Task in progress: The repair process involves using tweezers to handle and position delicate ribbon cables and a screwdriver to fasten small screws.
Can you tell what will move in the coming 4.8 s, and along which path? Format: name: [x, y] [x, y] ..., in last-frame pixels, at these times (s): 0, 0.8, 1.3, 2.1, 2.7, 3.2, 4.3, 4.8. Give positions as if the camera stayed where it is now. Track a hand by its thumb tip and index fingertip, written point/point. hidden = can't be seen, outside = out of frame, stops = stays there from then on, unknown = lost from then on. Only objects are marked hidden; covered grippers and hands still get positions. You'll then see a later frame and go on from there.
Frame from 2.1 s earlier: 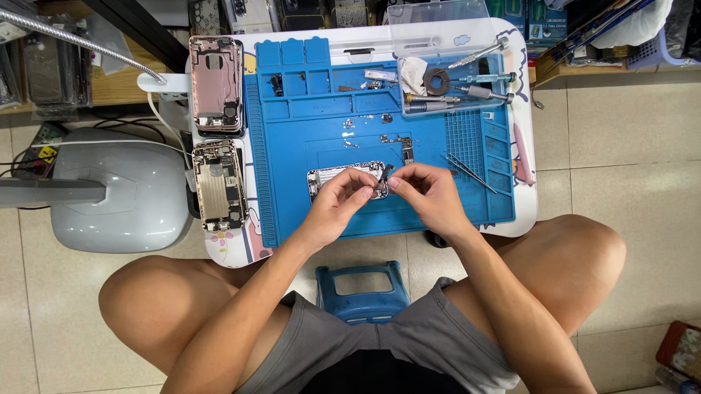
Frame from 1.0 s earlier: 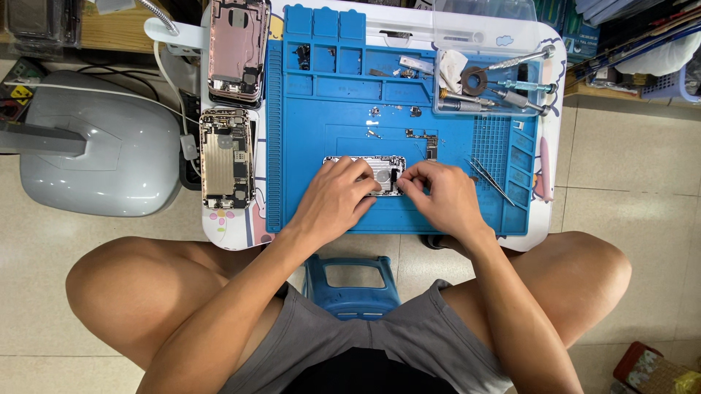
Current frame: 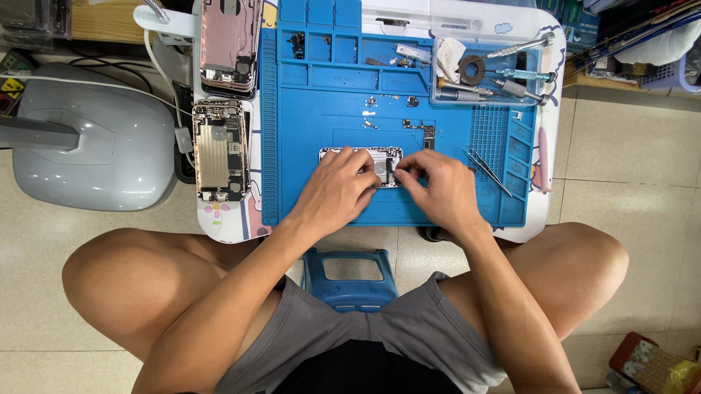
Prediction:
right hand: [400, 172]/[401, 170] [406, 177]/[400, 179] [404, 182]/[398, 179] [399, 189]/[399, 182] [396, 185]/[400, 176] [397, 190]/[390, 178] [393, 187]/[391, 164] [389, 192]/[387, 187]

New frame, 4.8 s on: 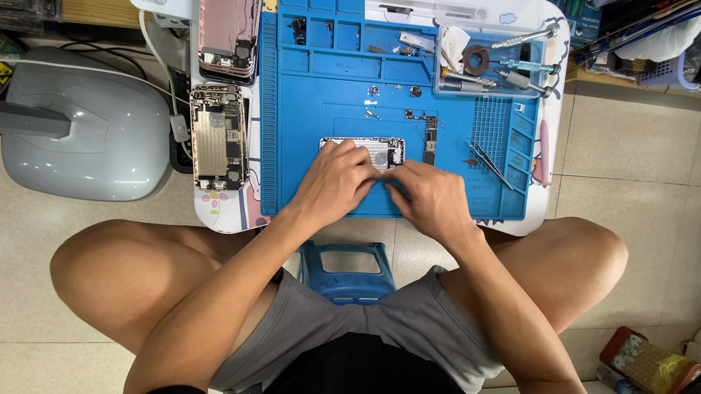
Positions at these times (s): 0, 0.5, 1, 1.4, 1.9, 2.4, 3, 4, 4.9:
silver phone housing: [364, 156] [366, 158] [373, 168] [383, 176] [382, 178] [384, 174] [380, 160] stops
blue precision screwdriver: [529, 66] [529, 66] [529, 66] [529, 66] [529, 66] [529, 66] [529, 66] [564, 106] [539, 113]
curved metal tweezers: [491, 164] [491, 164] [491, 164] [491, 164] [491, 164] [491, 169] [500, 180] stops
left hand: [376, 176]/[373, 181] [366, 178]/[373, 167] [365, 180]/[384, 151] [367, 170]/[387, 162] [374, 175]/[378, 170] [376, 173]/[376, 172] [380, 163]/[371, 162] stops
right hand: [390, 183]/[388, 178] [392, 179]/[391, 178] [396, 185]/[391, 185] [392, 200]/[392, 193] [392, 208]/[386, 189] [481, 168]/[489, 162] [525, 130]/[527, 127] [585, 90]/[587, 95] [511, 101]/[511, 101]

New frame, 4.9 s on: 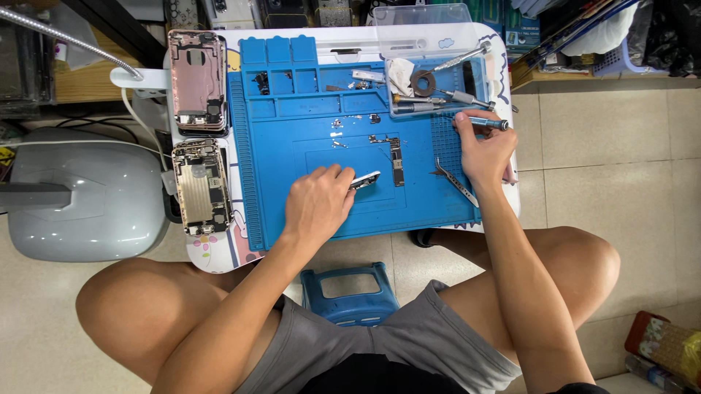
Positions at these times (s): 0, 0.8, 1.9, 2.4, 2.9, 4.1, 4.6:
blue precision screwdriver: [483, 121] [429, 153] [404, 159] [404, 158] [405, 159] [379, 182] [374, 182]
left hand: [353, 189]/[347, 184] [369, 190]/[364, 175] [355, 177]/[357, 178] [358, 178]/[357, 180] [364, 183]/[356, 175] [347, 189]/[347, 189] [357, 183]/[345, 190]
right hand: [459, 114]/[460, 114] [409, 147]/[406, 154] [389, 152]/[385, 161] [385, 154]/[381, 163] [385, 154]/[383, 163] [371, 175]/[379, 178] [367, 176]/[375, 178]

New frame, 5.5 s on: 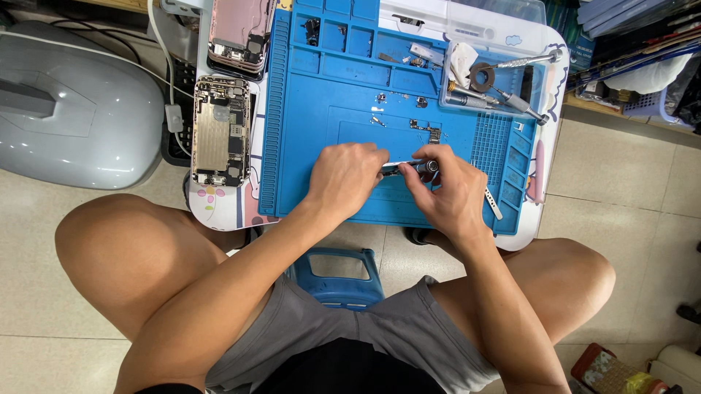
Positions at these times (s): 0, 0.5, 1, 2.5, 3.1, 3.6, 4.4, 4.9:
silver phone housing: [384, 170] [382, 168] [379, 164] [370, 163] [373, 171] stops
blue precision screwdriver: [419, 167] [404, 164] [400, 161] [411, 148] hidden hidden hidden hidden
left hand: [380, 171]/[371, 171] [374, 172]/[380, 162] [372, 170]/[369, 163] [361, 180]/[373, 158] [375, 201]/[373, 177] [377, 197]/[375, 180] [373, 191]/[373, 182] [374, 192]/[373, 182]
right hand: [404, 164]/[417, 158] [400, 151]/[396, 149] [398, 140]/[393, 142] [405, 138]/[398, 138] [406, 156]/[406, 154] [403, 151]/[402, 145] stops

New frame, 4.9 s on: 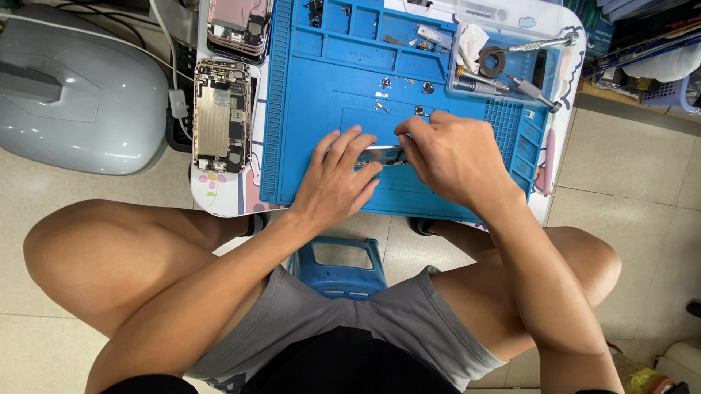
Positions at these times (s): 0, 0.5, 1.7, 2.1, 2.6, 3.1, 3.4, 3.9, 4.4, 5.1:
blue precision screwdriver: hidden hidden [461, 175] [392, 178] [390, 175] [398, 176] [399, 177] [397, 177] [530, 165] [531, 137]
left hand: [376, 178]/[375, 168] [376, 176]/[374, 163] [369, 175]/[370, 173] [367, 176]/[368, 171] [368, 173]/[368, 174] [368, 175]/[369, 174] [368, 174]/[367, 173] [368, 172]/[367, 176] [368, 174]/[376, 158] [365, 176]/[379, 132]
right hand: [409, 135]/[408, 132] [408, 136]/[403, 130] [443, 165]/[438, 170] [386, 178]/[385, 175] [388, 179]/[388, 174] [395, 181]/[397, 174] [396, 181]/[399, 174] [397, 183]/[398, 175] [556, 139]/[504, 132] [526, 118]/[510, 119]

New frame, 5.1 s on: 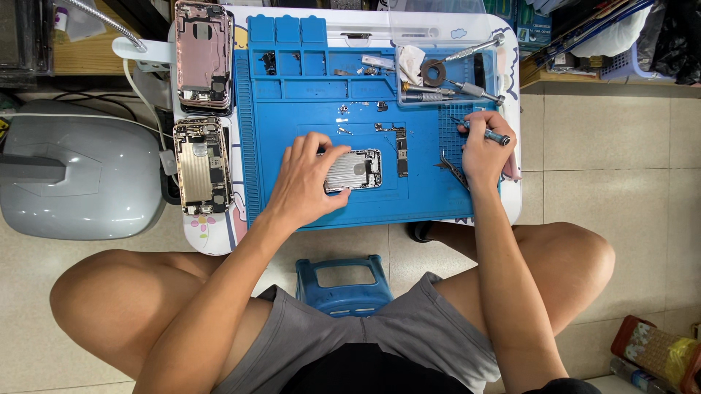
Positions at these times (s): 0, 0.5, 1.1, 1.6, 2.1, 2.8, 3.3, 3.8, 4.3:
blue precision screwdriver: [485, 132] [482, 132] [425, 174] [418, 186] [420, 184] [424, 178] stops
left hand: [343, 196]/[346, 154] [343, 197]/[345, 155] [364, 178]/[363, 166] [365, 183]/[365, 172] [365, 182]/[366, 174] [370, 187]/[373, 181] stops
right hand: [476, 116]/[463, 120] [473, 116]/[460, 120] [404, 156]/[392, 165] [386, 173]/[384, 175] [393, 168]/[387, 178] [400, 173]/[405, 173] [396, 171]/[400, 176] stops

